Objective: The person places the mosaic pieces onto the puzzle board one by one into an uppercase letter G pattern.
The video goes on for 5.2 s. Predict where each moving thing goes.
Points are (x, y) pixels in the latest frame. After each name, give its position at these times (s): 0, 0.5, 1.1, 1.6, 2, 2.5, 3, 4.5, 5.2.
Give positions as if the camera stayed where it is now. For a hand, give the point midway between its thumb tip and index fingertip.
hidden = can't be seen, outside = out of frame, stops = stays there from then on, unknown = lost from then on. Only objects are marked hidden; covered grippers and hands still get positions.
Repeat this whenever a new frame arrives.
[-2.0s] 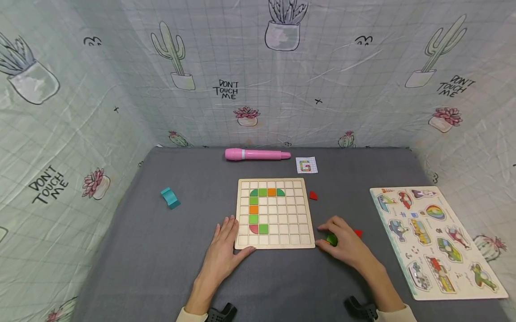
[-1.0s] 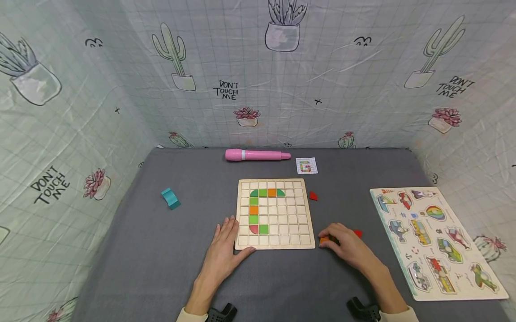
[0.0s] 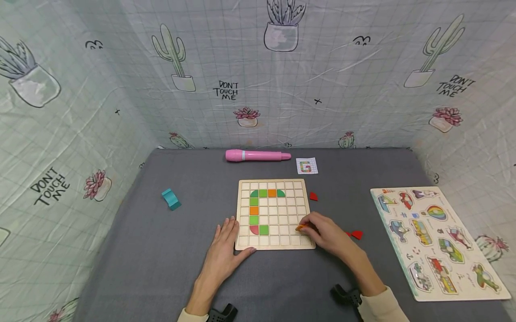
orange square mosaic tile: (301, 227) (284, 226) (275, 229) stops
right hand: (299, 230) (281, 229) (272, 230) (271, 230) (272, 230) (286, 227) (306, 227) (340, 236) (340, 234)

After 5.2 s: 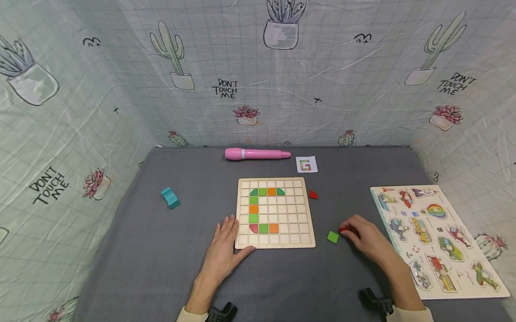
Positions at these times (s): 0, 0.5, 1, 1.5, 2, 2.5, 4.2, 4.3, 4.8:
red quarter-circle mosaic tile: (343, 230) (336, 224) (317, 223) (299, 224) (288, 224) (283, 228) stops
right hand: (340, 232) (332, 226) (314, 226) (296, 225) (284, 227) (281, 229) (306, 225) (309, 226) (323, 231)

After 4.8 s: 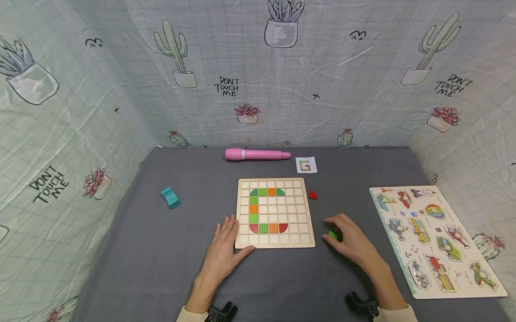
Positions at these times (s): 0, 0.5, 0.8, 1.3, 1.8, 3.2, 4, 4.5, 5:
green square mosaic tile: (333, 235) (332, 236) (333, 236) (334, 233) (327, 226) (290, 217) (282, 218) stops
right hand: (322, 231) (330, 237) (331, 238) (330, 237) (326, 228) (289, 218) (282, 218) (282, 217) (289, 213)

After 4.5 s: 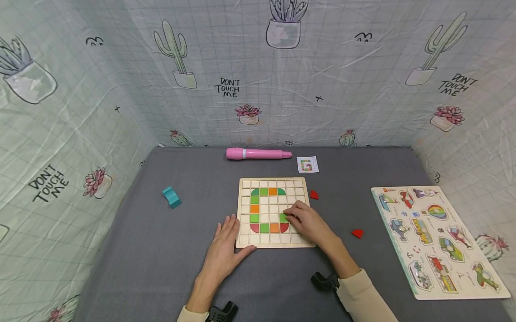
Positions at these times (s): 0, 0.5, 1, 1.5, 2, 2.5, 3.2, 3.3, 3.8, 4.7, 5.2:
red quarter-circle mosaic tile: (314, 195) (314, 195) (314, 195) (315, 195) (314, 194) (313, 196) (306, 195) (303, 197) (291, 203) (283, 208) (282, 209)
right hand: (283, 217) (291, 213) (304, 203) (311, 197) (312, 196) (312, 197) (304, 198) (302, 199) (291, 204) (281, 210) (281, 210)

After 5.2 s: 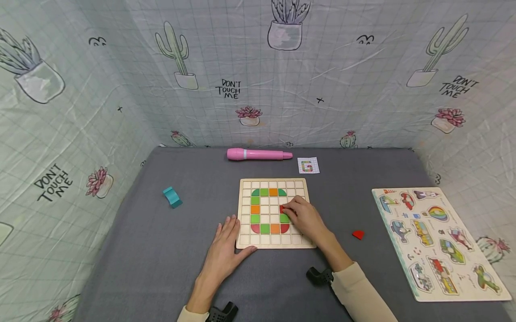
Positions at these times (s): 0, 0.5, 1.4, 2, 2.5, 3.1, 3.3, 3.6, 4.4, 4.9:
red quarter-circle mosaic tile: (358, 234) (358, 234) hidden hidden (358, 234) (358, 232) (358, 230) (355, 226) (325, 216) (304, 211)
right hand: (281, 210) (283, 210) (321, 213) (343, 221) (353, 231) (353, 234) (352, 233) (351, 228) (322, 218) (302, 212)

